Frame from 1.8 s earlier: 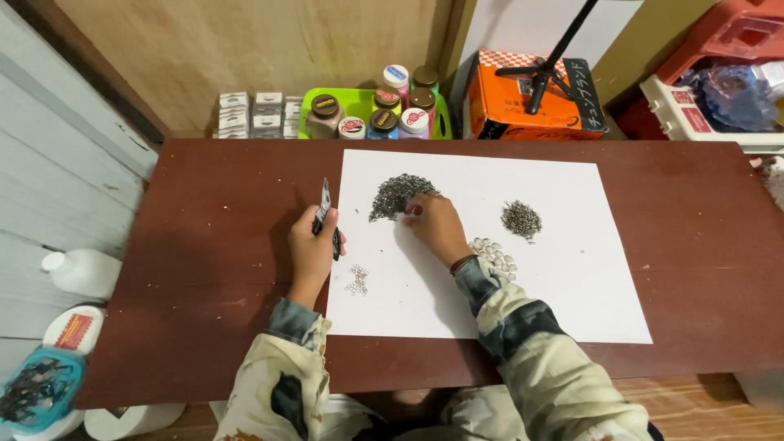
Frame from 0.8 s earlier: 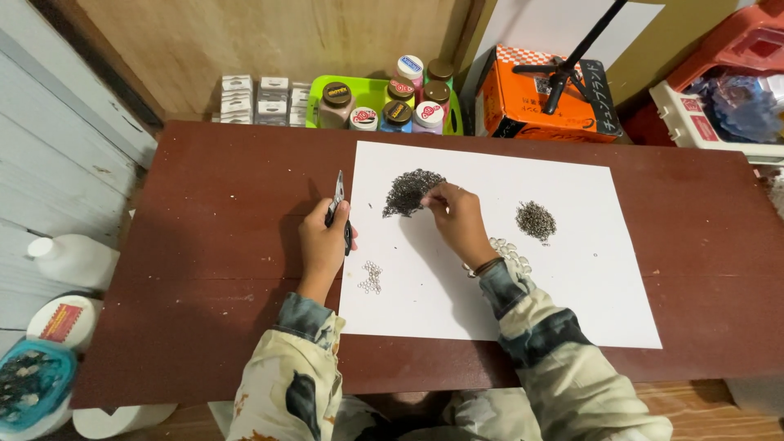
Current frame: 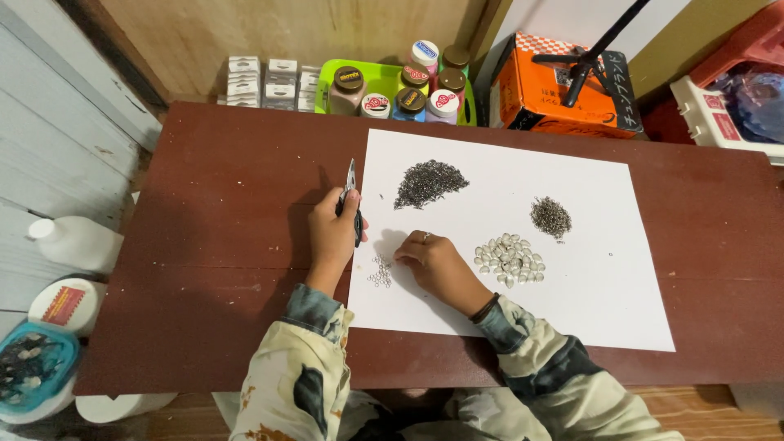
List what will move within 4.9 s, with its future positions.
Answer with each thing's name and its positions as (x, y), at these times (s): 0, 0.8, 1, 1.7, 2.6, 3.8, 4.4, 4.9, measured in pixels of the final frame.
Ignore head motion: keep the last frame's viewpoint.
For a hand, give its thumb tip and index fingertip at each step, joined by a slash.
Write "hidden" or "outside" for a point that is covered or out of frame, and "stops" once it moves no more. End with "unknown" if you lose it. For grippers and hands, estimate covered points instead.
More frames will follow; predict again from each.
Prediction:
black-handled pliers: (350, 198) (350, 202) (351, 202) (421, 245) (427, 251) stops
left hand: (353, 194)/(361, 204) (352, 196)/(361, 206) (352, 198)/(362, 206) (420, 252)/(428, 251) (426, 256)/(428, 263) (430, 260)/(431, 261) (425, 260)/(424, 265) (427, 260)/(425, 268)
right hand: (400, 259)/(394, 257) (393, 266)/(396, 264) (401, 260)/(399, 260) (452, 221)/(455, 211) (452, 230)/(461, 214) (446, 229)/(445, 227) stops

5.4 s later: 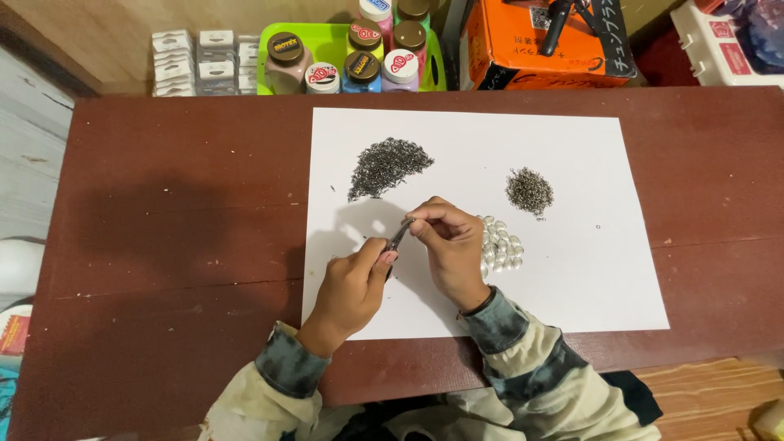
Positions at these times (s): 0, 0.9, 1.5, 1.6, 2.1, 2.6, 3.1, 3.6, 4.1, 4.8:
black-handled pliers: (391, 245) (392, 246) (386, 248) (386, 249) (384, 248) (387, 250) (390, 255) (386, 255) (387, 257) (381, 267)
left hand: (390, 253)/(391, 259) (390, 254)/(393, 260) (382, 253)/(391, 266) (383, 253)/(391, 266) (381, 252)/(390, 266) (384, 254)/(394, 270) (386, 257)/(395, 276) (383, 255)/(396, 273) (387, 257)/(397, 277) (384, 264)/(389, 283)
right hand: (406, 219)/(406, 214) (406, 221)/(407, 218) (405, 220)/(409, 213) (407, 218)/(410, 213) (406, 221)/(415, 209) (413, 217)/(419, 202) (413, 215)/(418, 200) (412, 218)/(422, 194) (409, 216)/(420, 194) (410, 219)/(412, 209)

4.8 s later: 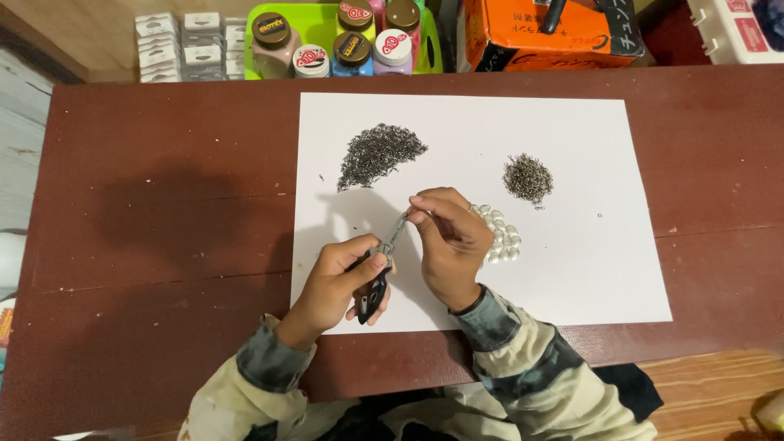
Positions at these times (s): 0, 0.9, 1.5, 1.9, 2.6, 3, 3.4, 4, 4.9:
black-handled pliers: (381, 258) (384, 250) (379, 246) (378, 242) (380, 235) stops
left hand: (383, 256)/(389, 275) (385, 250)/(391, 270) (381, 245)/(389, 267) (378, 242)/(389, 262) (374, 239)/(380, 253) (380, 241)/(391, 254) (383, 245)/(396, 257) (381, 243)/(391, 260) (379, 242)/(382, 256)
right hand: (410, 209)/(412, 199) (409, 203)/(417, 181) (411, 199)/(400, 197) (419, 189)/(404, 196) (398, 202)/(398, 200) (412, 193)/(416, 190) (410, 199)/(416, 194) (402, 204)/(409, 199) (399, 203)/(400, 203)

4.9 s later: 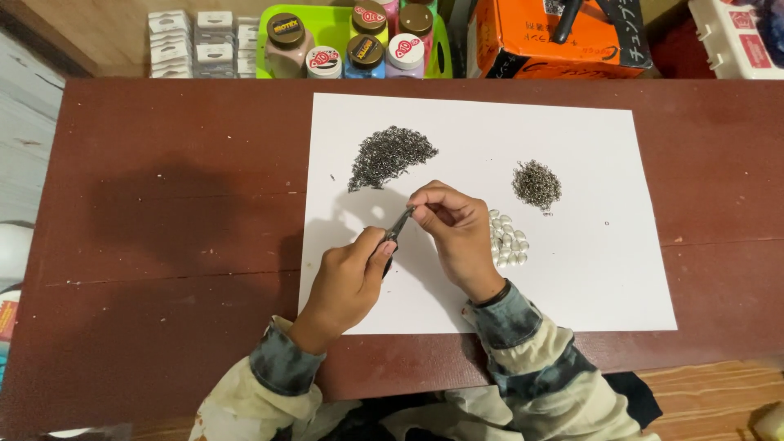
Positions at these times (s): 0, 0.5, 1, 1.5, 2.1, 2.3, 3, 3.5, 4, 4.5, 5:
left hand: (387, 244)/(389, 257) (386, 243)/(388, 253) (388, 243)/(390, 254) (385, 244)/(392, 256) (382, 240)/(391, 255) (381, 239)/(390, 254) (384, 242)/(393, 257) (390, 248)/(398, 267) (391, 250)/(397, 272) (382, 245)/(383, 239) (385, 251)/(388, 266)
right hand: (407, 206)/(408, 206) (406, 207)/(406, 204) (407, 206)/(407, 203) (402, 208)/(403, 205) (413, 203)/(416, 193) (412, 205)/(418, 192) (412, 208)/(422, 185) (414, 206)/(425, 179) (417, 204)/(425, 169) (419, 210)/(430, 158) (418, 211)/(432, 149)

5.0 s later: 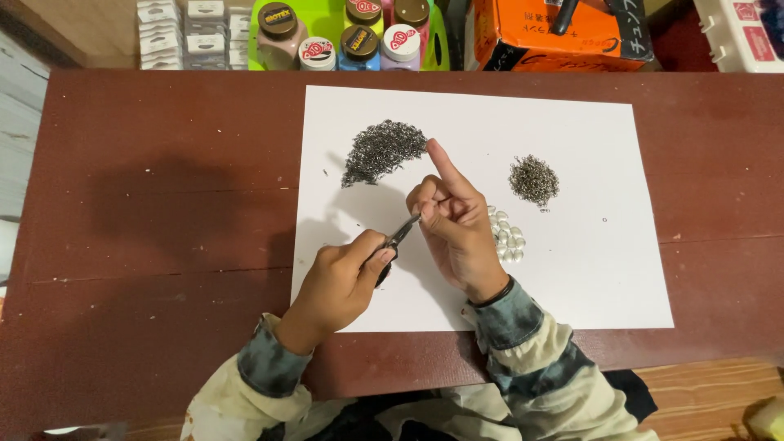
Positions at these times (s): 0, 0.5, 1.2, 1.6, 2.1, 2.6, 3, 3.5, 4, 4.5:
black-handled pliers: (390, 244) (387, 243) (316, 202) (277, 182) (278, 180) (279, 179) (281, 180) (374, 240) (380, 241) (381, 240)
left hand: (384, 248)/(387, 263) (381, 247)/(385, 261) (310, 205)/(323, 208) (275, 179)/(287, 186) (277, 179)/(291, 186) (277, 180)/(291, 187) (279, 181)/(294, 186) (377, 244)/(386, 248) (377, 244)/(388, 252) (376, 243)/(385, 256)
right hand: (418, 207)/(433, 143) (415, 207)/(436, 140) (410, 199)/(403, 201) (365, 226)/(367, 228) (350, 256)/(340, 256) (346, 258)/(344, 258) (351, 245)/(348, 246) (406, 196)/(405, 206) (409, 201)/(409, 210) (404, 205)/(404, 208)

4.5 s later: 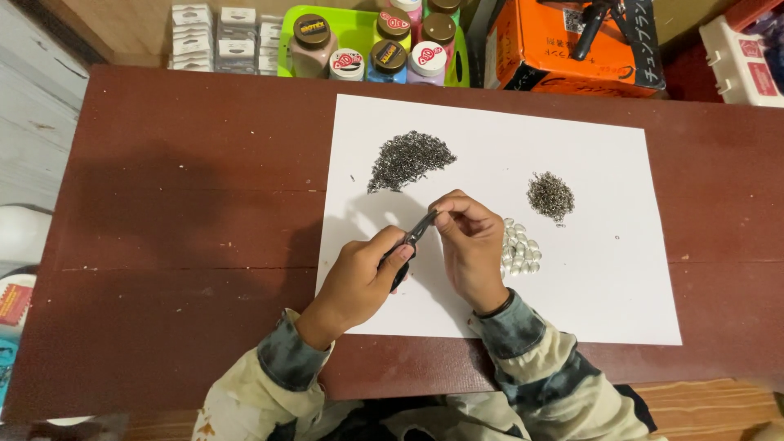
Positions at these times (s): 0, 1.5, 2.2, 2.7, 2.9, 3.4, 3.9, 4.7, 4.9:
black-handled pliers: (408, 243) (406, 243) (404, 245) (405, 244) (404, 246) (408, 255) (402, 268) (404, 243) (407, 247)
left hand: (404, 245)/(410, 259) (403, 249)/(405, 259) (402, 248)/(405, 261) (403, 248)/(407, 263) (404, 250)/(409, 265) (408, 255)/(413, 277) (406, 264)/(406, 284) (395, 244)/(400, 238) (404, 253)/(404, 260)
right hand: (432, 210)/(432, 213) (428, 211)/(429, 210) (438, 209)/(439, 209) (435, 214)/(443, 207) (433, 216)/(443, 206) (438, 212)/(445, 202) (438, 216)/(440, 210) (438, 212)/(443, 185) (439, 212)/(445, 178)

